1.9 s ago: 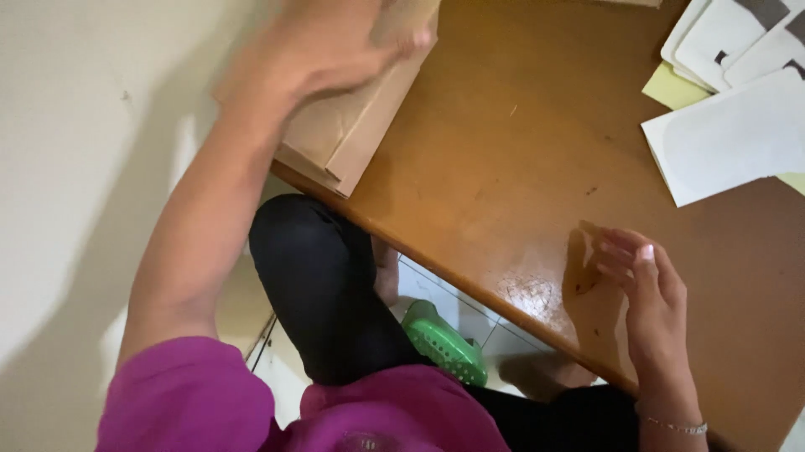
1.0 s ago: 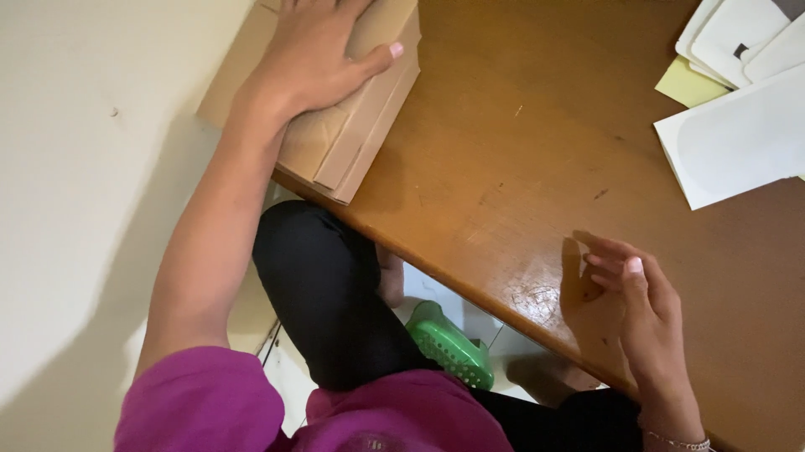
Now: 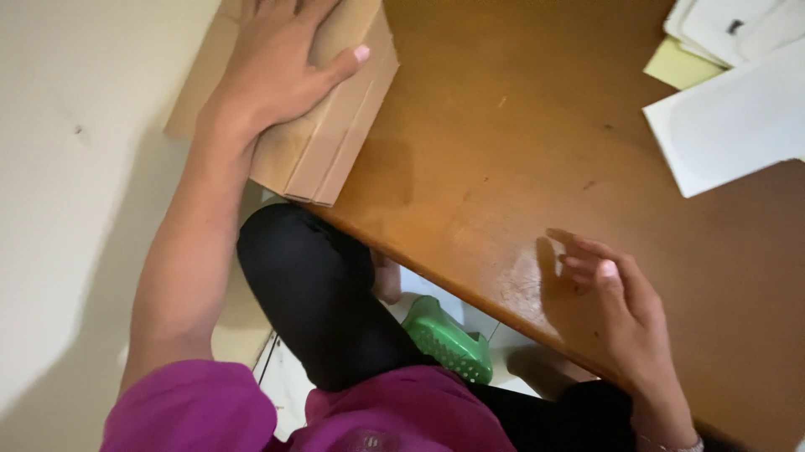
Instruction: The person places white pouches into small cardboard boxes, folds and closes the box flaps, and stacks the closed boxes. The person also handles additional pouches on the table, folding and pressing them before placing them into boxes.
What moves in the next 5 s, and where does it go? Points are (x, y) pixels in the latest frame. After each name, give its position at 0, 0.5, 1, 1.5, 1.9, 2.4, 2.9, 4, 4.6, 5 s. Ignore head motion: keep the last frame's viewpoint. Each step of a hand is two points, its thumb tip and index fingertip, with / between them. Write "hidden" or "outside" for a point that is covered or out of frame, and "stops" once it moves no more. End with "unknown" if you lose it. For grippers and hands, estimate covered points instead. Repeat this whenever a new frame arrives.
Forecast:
white pouch with window and black label: (736, 121) (736, 121) (759, 118) (749, 74) (798, 119) (736, 210) (780, 183) outside (774, 61) (759, 67)
left hand: (363, 51)/outside (500, 55)/outside (712, 156)/(686, 78) (709, 117)/(682, 79) (702, 164)/(663, 138) (643, 175)/(656, 182) (681, 187)/(707, 144) (645, 58)/(668, 58) (717, 142)/(688, 123) (682, 115)/(691, 88)
right hand: (606, 262)/(577, 245) (610, 276)/(585, 251) (554, 301)/(571, 269) (577, 274)/(586, 254) (625, 224)/(643, 229) (686, 213)/(685, 212) (736, 234)/(741, 221) (759, 135)/(755, 137) (679, 142)/(697, 152) (713, 141)/(689, 170)

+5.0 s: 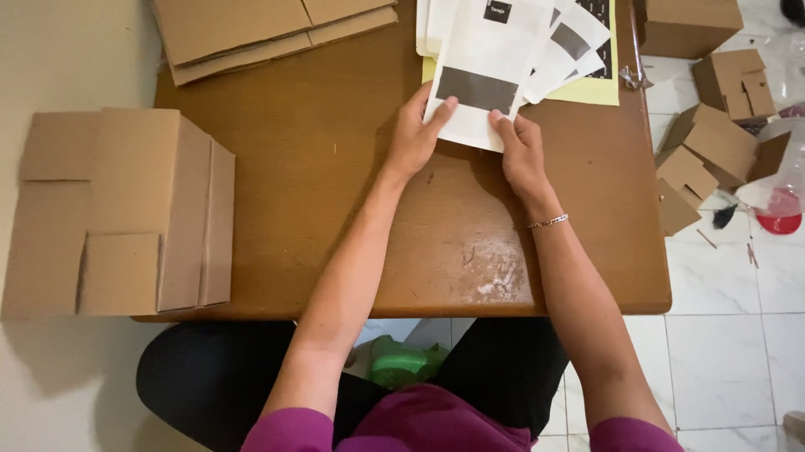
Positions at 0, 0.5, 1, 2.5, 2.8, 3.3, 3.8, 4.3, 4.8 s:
white pouch with window and black label: (487, 56) (475, 77) (485, 90) (482, 126) (480, 136) (474, 176) (479, 184) (458, 174) (453, 166)
left hand: (458, 104)/(455, 85) (474, 114)/(465, 100) (481, 118)/(469, 108) (469, 117)/(457, 140) (475, 116)/(467, 114) (464, 118)/(458, 134) (482, 124)/(468, 135) (461, 107)/(455, 122) (441, 100)/(436, 128)
right hand: (489, 112)/(489, 136) (488, 115)/(486, 126) (497, 119)/(490, 117) (502, 114)/(493, 120) (488, 122)/(491, 127) (489, 118)/(491, 126) (475, 124)/(491, 137) (475, 120)/(485, 143) (487, 116)/(482, 143)

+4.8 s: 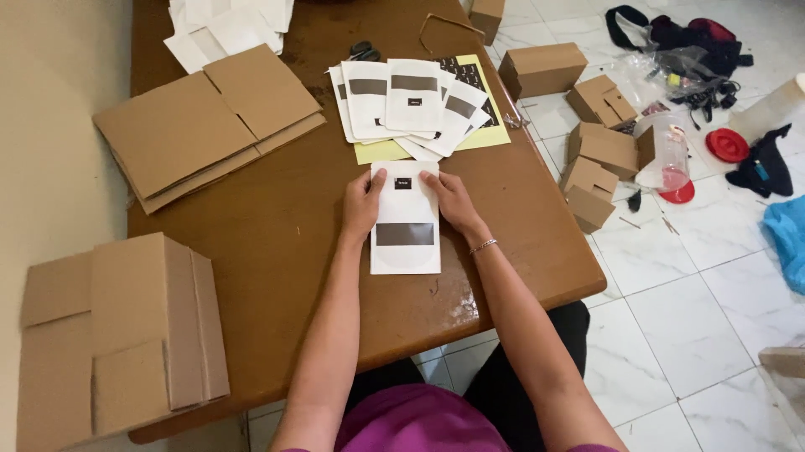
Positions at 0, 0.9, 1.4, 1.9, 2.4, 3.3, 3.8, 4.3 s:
white pouch with window and black label: (405, 216) (406, 213) (406, 214) (403, 213) (405, 217) (408, 215) (389, 181) (409, 166)
left hand: (381, 169)/(383, 191) (382, 171)/(388, 177) (385, 166)/(386, 170) (377, 166)/(381, 168) (381, 170)/(389, 177) (390, 167)/(396, 181) (330, 152)/(362, 146) (391, 169)/(381, 166)
right hand: (419, 172)/(422, 193) (423, 168)/(425, 187) (422, 168)/(427, 187) (423, 168)/(427, 188) (418, 170)/(426, 192) (424, 174)/(431, 195) (411, 185)/(411, 160) (446, 161)/(426, 162)

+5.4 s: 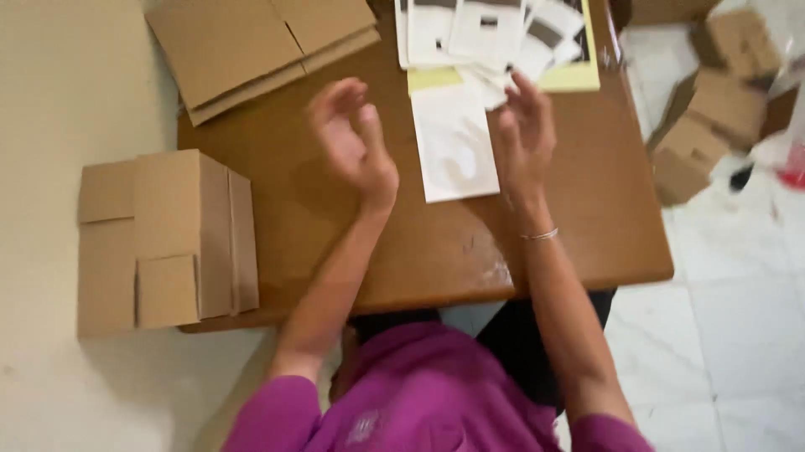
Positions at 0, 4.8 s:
white pouch with window and black label: (454, 141) (451, 202)
left hand: (365, 115)/(342, 95) outside/(79, 417)
right hand: (502, 118)/(518, 81) (393, 209)/(433, 160)

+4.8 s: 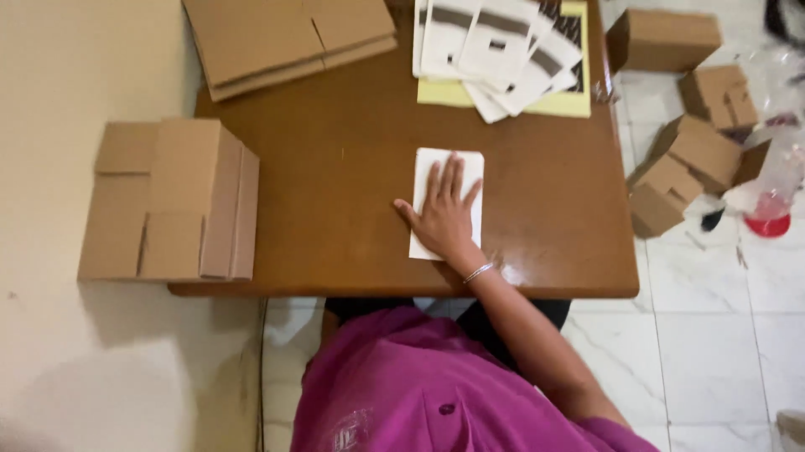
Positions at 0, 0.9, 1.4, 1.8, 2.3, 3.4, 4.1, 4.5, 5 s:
white pouch with window and black label: (447, 205) (436, 219) (436, 204) (434, 184) (436, 192) (432, 192) stops
left hand: outside/(113, 327) (420, 168)/(415, 148) (420, 148)/(414, 129) (419, 146)/(414, 136) (423, 147)/(419, 163) (406, 146)/(399, 169) (413, 147)/(399, 174) (412, 149)/(398, 180) (405, 149)/(392, 180)
right hand: (393, 203)/(435, 164) (448, 209)/(491, 164) (443, 174)/(448, 156) (450, 144)/(454, 147) (454, 155)/(461, 172) (471, 152)/(464, 175) (457, 157)/(462, 179) (452, 156)/(458, 179) (467, 154)/(462, 177)

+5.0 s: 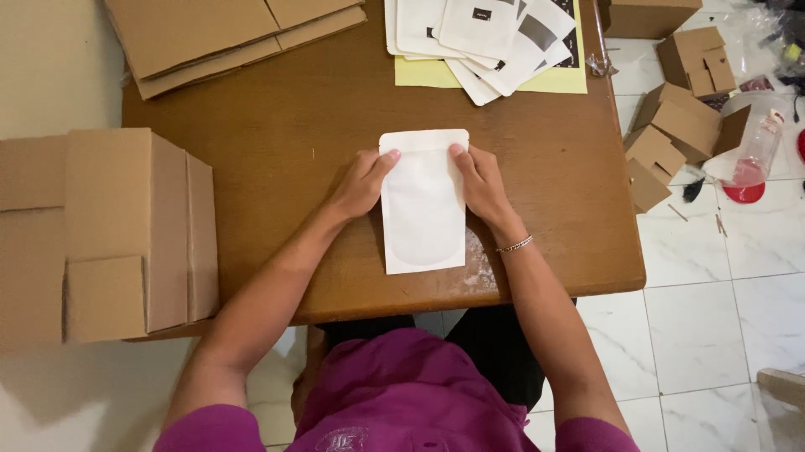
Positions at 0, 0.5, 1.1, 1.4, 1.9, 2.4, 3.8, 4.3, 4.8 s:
white pouch with window and black label: (424, 201) (425, 203) (431, 205) (430, 205) (428, 204) (426, 202) (431, 203) (396, 155) (417, 109)
left hand: (391, 149)/(378, 186) (398, 152)/(378, 187) (411, 157)/(385, 188) (410, 156)/(386, 186) (394, 156)/(375, 186) (393, 153)/(375, 184) (409, 154)/(391, 187) (357, 116)/(371, 142) (396, 135)/(398, 121)
right hand: (460, 148)/(456, 173) (449, 152)/(457, 174) (443, 154)/(456, 175) (444, 153)/(458, 176) (461, 153)/(461, 177) (463, 154)/(459, 175) (445, 148)/(439, 168) (422, 187)/(417, 174) (470, 144)/(433, 141)

